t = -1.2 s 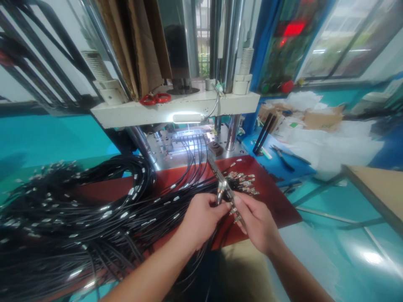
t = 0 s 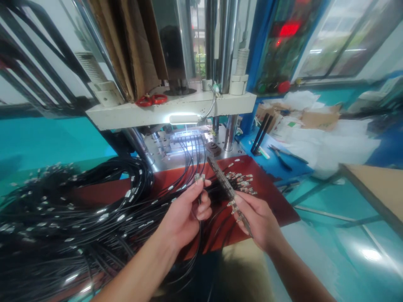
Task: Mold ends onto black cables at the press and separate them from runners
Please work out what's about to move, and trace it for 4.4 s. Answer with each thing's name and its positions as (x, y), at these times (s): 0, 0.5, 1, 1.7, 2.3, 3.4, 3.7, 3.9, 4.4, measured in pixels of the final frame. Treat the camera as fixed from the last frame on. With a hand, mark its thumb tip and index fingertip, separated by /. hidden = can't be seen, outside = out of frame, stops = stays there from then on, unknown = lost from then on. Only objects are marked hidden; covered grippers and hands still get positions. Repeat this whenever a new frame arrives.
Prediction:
left hand: (205, 182)/(212, 185) (226, 198)/(225, 205) (224, 204)/(223, 208) (214, 201)/(215, 193) (203, 186)/(204, 187) (213, 198)/(215, 204) (218, 194)/(216, 202) (218, 194)/(214, 202) (199, 195)/(197, 193)
right hand: (236, 196)/(228, 193) (235, 197)/(226, 195) (232, 199)/(221, 195) (235, 198)/(225, 195) (235, 198)/(225, 196) (231, 202)/(220, 199) (230, 202)/(220, 198) (228, 203)/(219, 198) (233, 200)/(222, 197)

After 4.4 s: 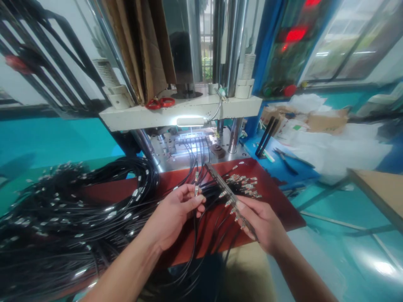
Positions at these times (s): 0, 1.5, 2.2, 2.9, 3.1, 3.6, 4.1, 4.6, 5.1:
left hand: (204, 196)/(201, 194) (222, 194)/(216, 199) (211, 179)/(207, 184) (209, 190)/(206, 187) (206, 184)/(203, 190) (212, 187)/(211, 194) (211, 188)/(211, 194) (214, 188)/(209, 195) (213, 191)/(210, 197)
right hand: (237, 202)/(226, 199) (234, 205)/(223, 200) (236, 203)/(224, 199) (238, 202)/(226, 199) (237, 202)/(225, 199) (235, 203)/(223, 199) (234, 204)/(224, 199) (233, 205)/(222, 201) (231, 208)/(221, 202)

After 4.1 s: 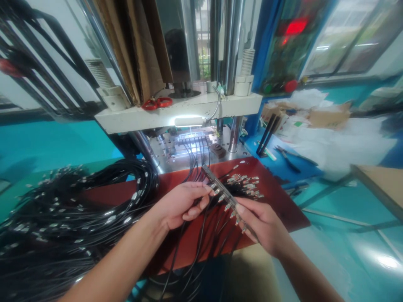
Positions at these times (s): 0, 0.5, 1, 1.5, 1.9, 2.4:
metal cable fixture bar: (230, 200) (229, 200) (227, 203) (224, 207) (215, 223) (207, 236)
bunch of black cables: (203, 238) (203, 239) (199, 246) (195, 251) (202, 263) (210, 272)
left hand: (212, 190)/(212, 195) (215, 189)/(210, 197) (214, 193)/(211, 199) (212, 196)/(208, 206) (186, 164)/(179, 168) (206, 157)/(207, 159)
right hand: (236, 206)/(225, 200) (235, 207)/(223, 202) (233, 210)/(223, 204) (227, 220)/(220, 213) (230, 236)/(227, 240) (228, 243)/(221, 244)

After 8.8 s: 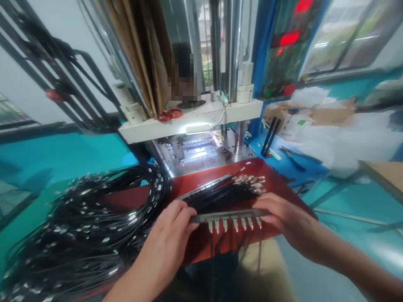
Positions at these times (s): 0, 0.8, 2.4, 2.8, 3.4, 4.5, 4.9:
metal cable fixture bar: (229, 215) (198, 149) hidden hidden (199, 146) stops
bunch of black cables: (230, 250) (205, 193) (203, 171) (204, 172) (206, 177) stops
left hand: (193, 222)/(198, 216) (185, 190)/(206, 175) (196, 168)/(197, 177) (196, 165)/(197, 161) (186, 155)/(193, 147) (192, 149)/(197, 144) (192, 150)/(197, 145)
right hand: (264, 214)/(251, 210) (225, 145)/(222, 151) unknown

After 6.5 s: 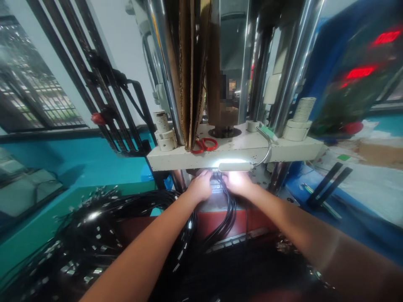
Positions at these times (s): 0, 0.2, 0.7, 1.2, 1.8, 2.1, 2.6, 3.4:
bunch of black cables: (228, 214) (228, 216) (228, 216) (228, 216) (224, 215) (221, 221) (219, 223) (226, 214)
left hand: (208, 186)/(213, 172) (209, 186)/(216, 173) (211, 183)/(218, 172) (208, 184)/(218, 171) (207, 182)/(215, 173) (213, 180)/(217, 174) (217, 179)/(215, 175) (217, 180)/(219, 171)
right hand: (223, 176)/(223, 175) (231, 182)/(228, 183) (232, 200)/(230, 205) (236, 204)/(236, 207) (248, 209)/(239, 200) (227, 205)/(224, 202) (216, 208)/(218, 206) (271, 204)/(259, 200)

